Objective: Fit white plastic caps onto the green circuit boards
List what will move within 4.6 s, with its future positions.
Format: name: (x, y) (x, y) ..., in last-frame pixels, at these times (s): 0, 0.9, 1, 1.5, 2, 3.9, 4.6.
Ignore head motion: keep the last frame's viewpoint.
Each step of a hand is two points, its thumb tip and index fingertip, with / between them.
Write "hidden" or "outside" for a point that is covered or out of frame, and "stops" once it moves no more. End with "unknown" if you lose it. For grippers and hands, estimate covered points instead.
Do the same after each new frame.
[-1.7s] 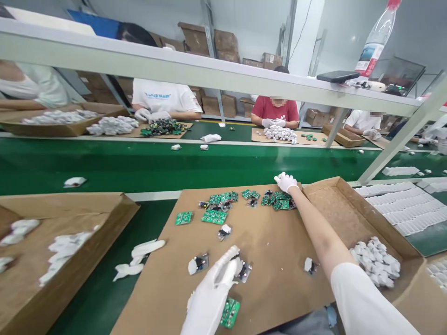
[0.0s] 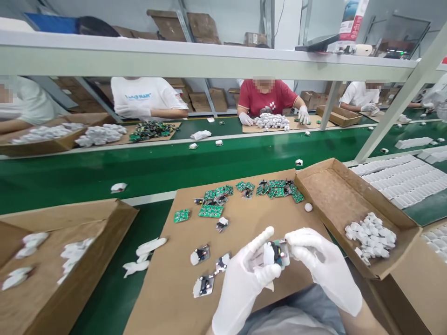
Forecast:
green circuit board with white caps: (275, 254) (271, 269) (271, 273) (263, 262) stops
white plastic cap: hidden hidden hidden (290, 267) (281, 273) (282, 274) (278, 269)
left hand: (283, 263)/(274, 233) (298, 287)/(282, 248) (300, 296)/(284, 250) (288, 287)/(272, 247) (281, 290)/(267, 246) unknown
right hand: (290, 253)/(285, 248) (292, 278)/(276, 254) (297, 276)/(282, 252) (292, 282)/(291, 245) (285, 327)/(280, 255) (274, 290)/(278, 258) (281, 310)/(278, 254)

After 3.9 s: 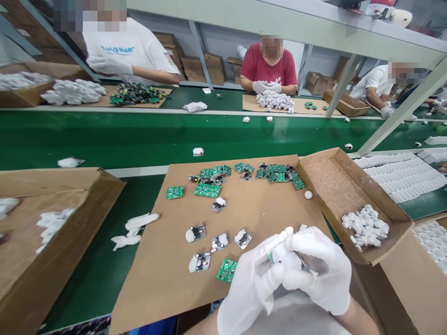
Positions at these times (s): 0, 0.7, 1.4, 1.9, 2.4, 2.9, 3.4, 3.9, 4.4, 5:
green circuit board with white caps: (281, 256) (275, 252) (278, 252) (282, 259) (285, 262) (285, 260) (285, 262) (281, 251) (274, 250) (255, 158)
white plastic cap: (291, 262) (285, 255) (286, 257) (286, 258) (288, 263) (292, 264) (292, 264) (288, 252) (283, 252) hidden
right hand: (281, 276)/(290, 245) (289, 297)/(288, 241) (296, 293)/(279, 235) (321, 275)/(289, 226) (284, 274)/(273, 238) (298, 296)/(283, 249) (291, 291)/(286, 253) (281, 272)/(285, 232) unknown

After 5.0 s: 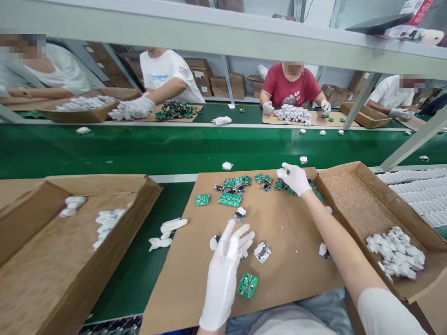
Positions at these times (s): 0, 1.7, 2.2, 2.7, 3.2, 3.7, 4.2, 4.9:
green circuit board with white caps: (283, 173) (328, 167) stops
green circuit board with white caps: (262, 252) (278, 241) (275, 242) (288, 242) (310, 256) (313, 259) (301, 259) (300, 260)
white plastic cap: hidden hidden hidden hidden (325, 254) (327, 258) (320, 259) (310, 261)
left hand: (234, 233)/(232, 219) (276, 236)/(277, 229) (275, 235)/(275, 231) (294, 238)/(290, 229) (305, 253)/(297, 230) (304, 270)/(301, 237) (298, 269)/(282, 228) (300, 278)/(284, 241)

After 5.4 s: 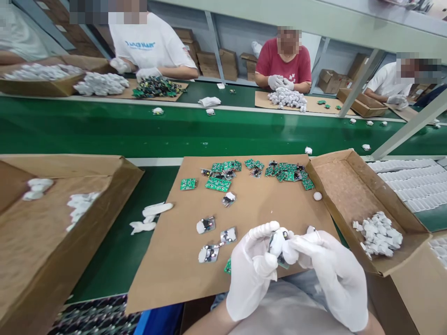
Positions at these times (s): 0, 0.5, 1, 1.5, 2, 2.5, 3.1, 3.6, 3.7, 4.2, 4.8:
green circuit board with white caps: (281, 245) (284, 253) (286, 257) (286, 251) (280, 253) (283, 266) (290, 272) (288, 271) (287, 274) (280, 281) (273, 242)
white plastic cap: (290, 252) (288, 261) (288, 262) (285, 254) hidden hidden hidden hidden hidden hidden (271, 245)
left hand: (276, 257)/(275, 228) (273, 250)/(282, 235) (293, 255)/(299, 249) (281, 238)/(292, 232) (301, 247)/(297, 247) (307, 257)/(303, 267) (293, 254)/(300, 254) (306, 265)/(301, 262) (304, 264)/(301, 276) (300, 260)/(300, 252) (270, 226)/(287, 219)
right hand: (306, 261)/(283, 246) (296, 253)/(284, 252) unknown

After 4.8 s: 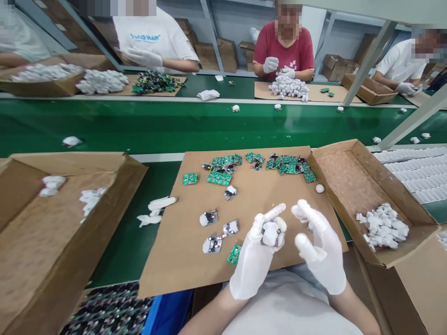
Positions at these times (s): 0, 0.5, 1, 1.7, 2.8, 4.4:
green circuit board with white caps: (272, 234) (282, 240) (285, 244) (284, 248) (281, 247) (276, 247)
white plastic cap: (270, 237) (285, 242) (288, 244) (287, 250) (285, 248) hidden
left hand: (267, 219)/(287, 211) (283, 232)/(295, 216) (284, 234)/(293, 249) (276, 256)/(288, 220) (281, 241)/(284, 220) (278, 259)/(292, 236)
right hand: (292, 233)/(295, 203) (282, 252)/(274, 229) (308, 257)/(294, 222) (302, 278)/(292, 237) (288, 284)/(293, 228) (280, 245)/(259, 243)

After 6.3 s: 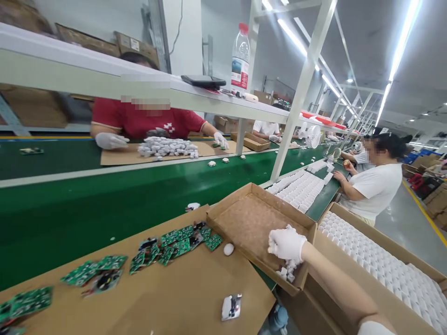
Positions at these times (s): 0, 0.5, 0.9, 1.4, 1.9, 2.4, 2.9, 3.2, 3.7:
right hand: (272, 252)/(273, 243) (266, 256)/(268, 248) (266, 249)/(261, 243) outside outside outside outside outside outside

